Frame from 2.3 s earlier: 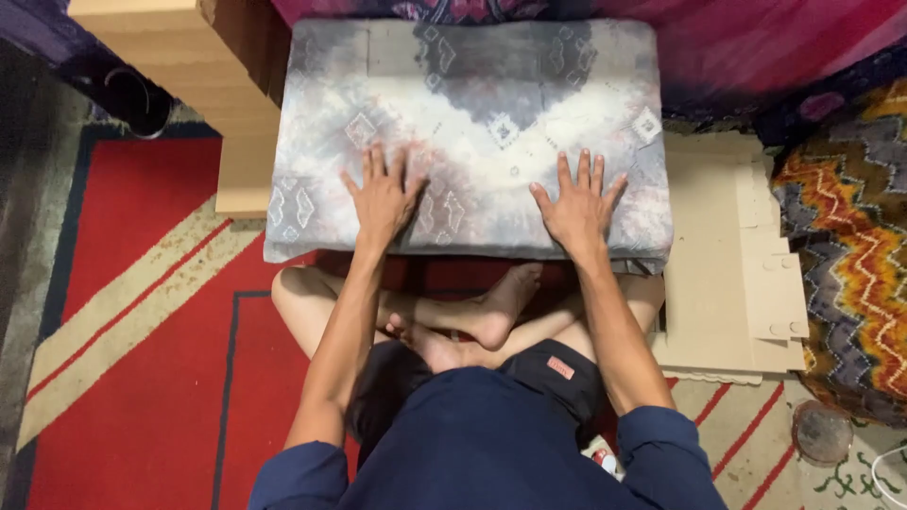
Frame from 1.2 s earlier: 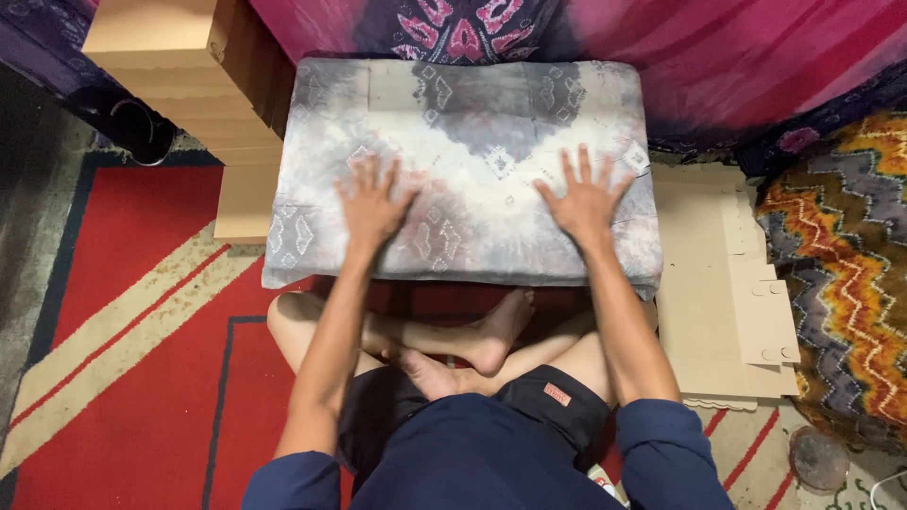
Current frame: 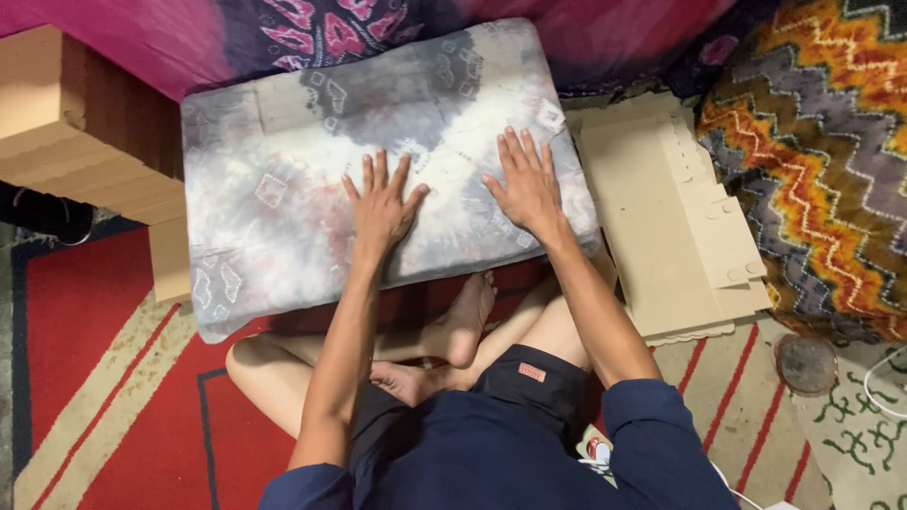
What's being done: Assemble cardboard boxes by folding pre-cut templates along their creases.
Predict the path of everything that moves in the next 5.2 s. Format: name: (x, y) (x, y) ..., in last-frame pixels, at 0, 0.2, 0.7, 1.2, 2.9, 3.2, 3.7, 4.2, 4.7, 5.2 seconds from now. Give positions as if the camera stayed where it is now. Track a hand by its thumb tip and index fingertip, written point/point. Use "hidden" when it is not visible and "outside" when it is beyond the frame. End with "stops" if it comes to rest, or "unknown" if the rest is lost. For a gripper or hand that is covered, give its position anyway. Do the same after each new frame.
flat pre-cut cardboard box template: (663, 215) (663, 215) (663, 215) (653, 213) (396, 111) (336, 150) (376, 164) (386, 163) (368, 134) (361, 134)
left hand: (429, 187)/(408, 157) (366, 196)/(331, 174) (380, 187)/(353, 170) (628, 238)/(627, 229) (271, 82)/(266, 105) (159, 192)/(175, 180) (314, 238)/(275, 199) (304, 142)/(284, 132) (265, 88)/(265, 73) (372, 261)/(356, 211)
right hand: (482, 179)/(499, 138) (529, 177)/(555, 140) (652, 194)/(672, 184) (711, 259)/(731, 253) (534, 126)/(535, 121) (462, 169)/(469, 173) (482, 192)/(481, 183) (437, 108)/(445, 93) (411, 52)/(421, 53) (412, 229)/(412, 183)

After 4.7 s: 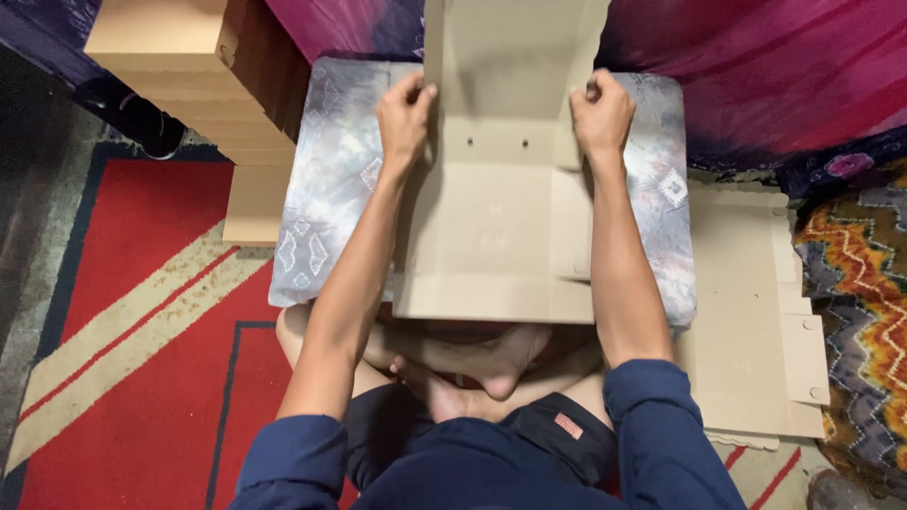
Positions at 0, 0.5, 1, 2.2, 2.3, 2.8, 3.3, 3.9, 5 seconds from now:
left hand: (432, 87)/(436, 72) (478, 282)/(474, 228) (450, 299)/(455, 254) (450, 248)/(446, 214) (468, 246)/(463, 213) (455, 227)/(445, 193) (458, 232)/(450, 193) stops
right hand: (575, 90)/(584, 94) (527, 265)/(539, 218) (549, 304)/(547, 257) (528, 265)/(555, 227) (522, 263)/(547, 227) (527, 262)/(557, 227) (501, 263)/(531, 228) (515, 258)/(554, 229) (509, 260)/(540, 228)

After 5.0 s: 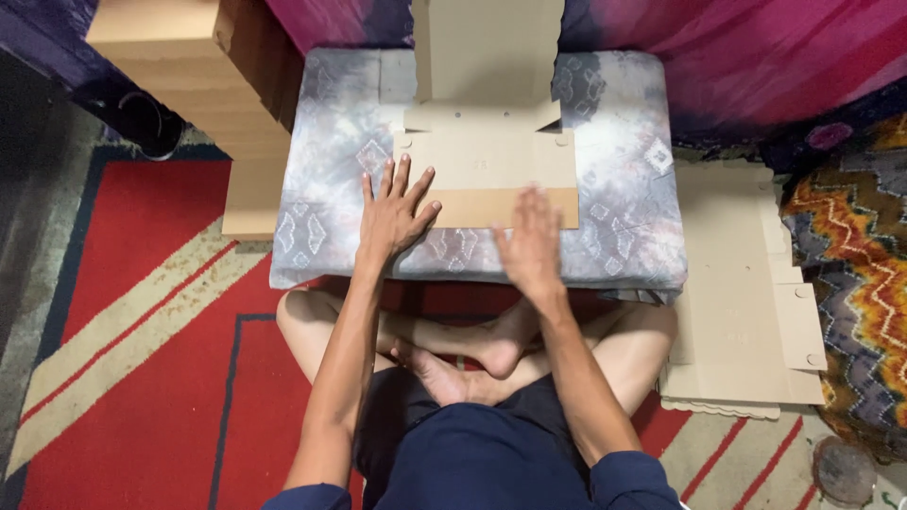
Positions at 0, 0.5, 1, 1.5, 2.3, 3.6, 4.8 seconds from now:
flat pre-cut cardboard box template: (483, 122) (483, 123) (483, 126) (482, 127) (485, 128) (496, 149) (496, 153)
left hand: (441, 204)/(433, 172) (440, 206)/(433, 174) (437, 204)/(433, 174) (453, 187)/(455, 157) (459, 194)/(457, 159) (459, 213)/(456, 176) (458, 212)/(454, 178)
right hand: (491, 228)/(520, 197) (492, 222)/(517, 191) (453, 192)/(469, 157) (476, 197)/(499, 158) (478, 203)/(493, 164) (510, 217)/(541, 180) (518, 219)/(549, 184)

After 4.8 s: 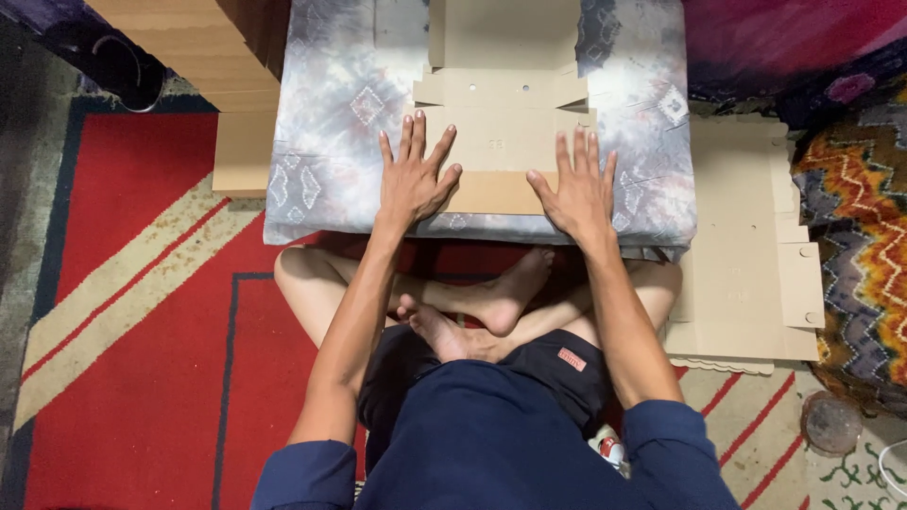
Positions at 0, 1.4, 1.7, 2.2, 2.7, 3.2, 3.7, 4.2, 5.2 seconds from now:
left hand: (460, 164)/(455, 127) (458, 165)/(455, 129) (458, 165)/(454, 129) (463, 166)/(454, 128) (518, 207)/(510, 142) (530, 209)/(527, 141) (480, 210)/(473, 139) (460, 213)/(449, 141) (512, 213)/(495, 135)
right hand: (523, 172)/(556, 135) (476, 167)/(495, 123) (526, 178)/(543, 141) (511, 174)/(516, 138) (543, 162)/(544, 134) stops

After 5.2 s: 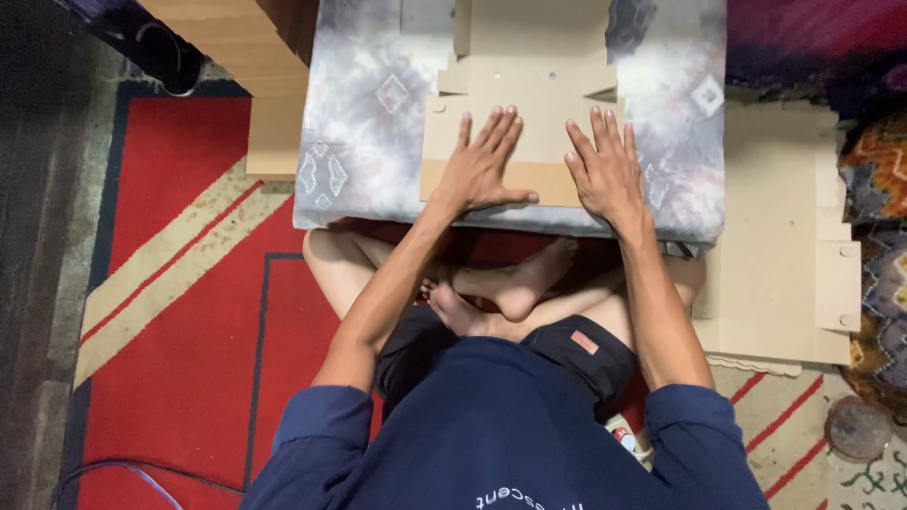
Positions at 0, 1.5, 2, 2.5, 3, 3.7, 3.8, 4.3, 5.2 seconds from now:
left hand: (533, 205)/(518, 126) (501, 205)/(479, 131) (522, 206)/(503, 131) (542, 205)/(527, 127) (553, 208)/(544, 126) (543, 205)/(533, 123) (549, 208)/(541, 127) (515, 202)/(499, 122) (551, 211)/(543, 130)

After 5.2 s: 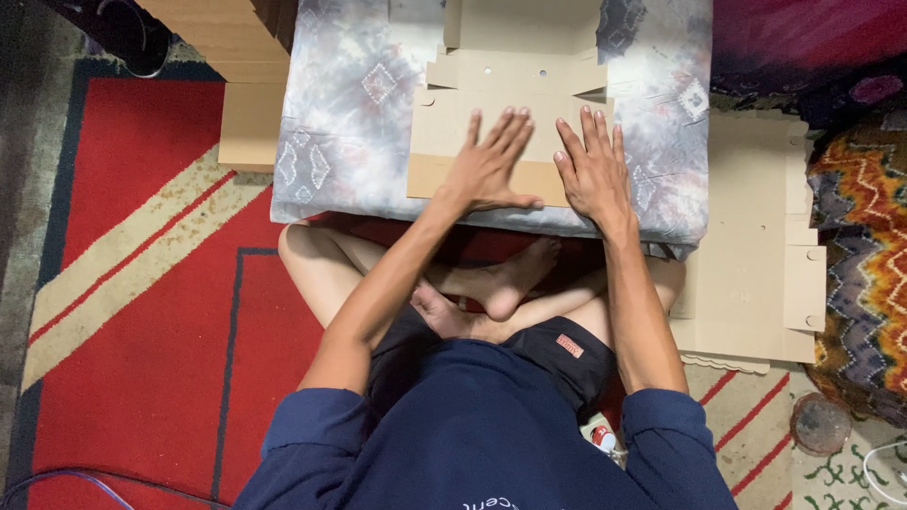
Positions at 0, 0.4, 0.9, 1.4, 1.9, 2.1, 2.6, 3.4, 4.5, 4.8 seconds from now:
left hand: (541, 206)/(534, 124) (492, 205)/(475, 128) (529, 204)/(518, 125) (552, 206)/(547, 123) (514, 203)/(502, 120) (555, 207)/(550, 127) (540, 200)/(530, 118) (542, 207)/(538, 126) (538, 200)/(526, 116) (527, 206)/(519, 124)

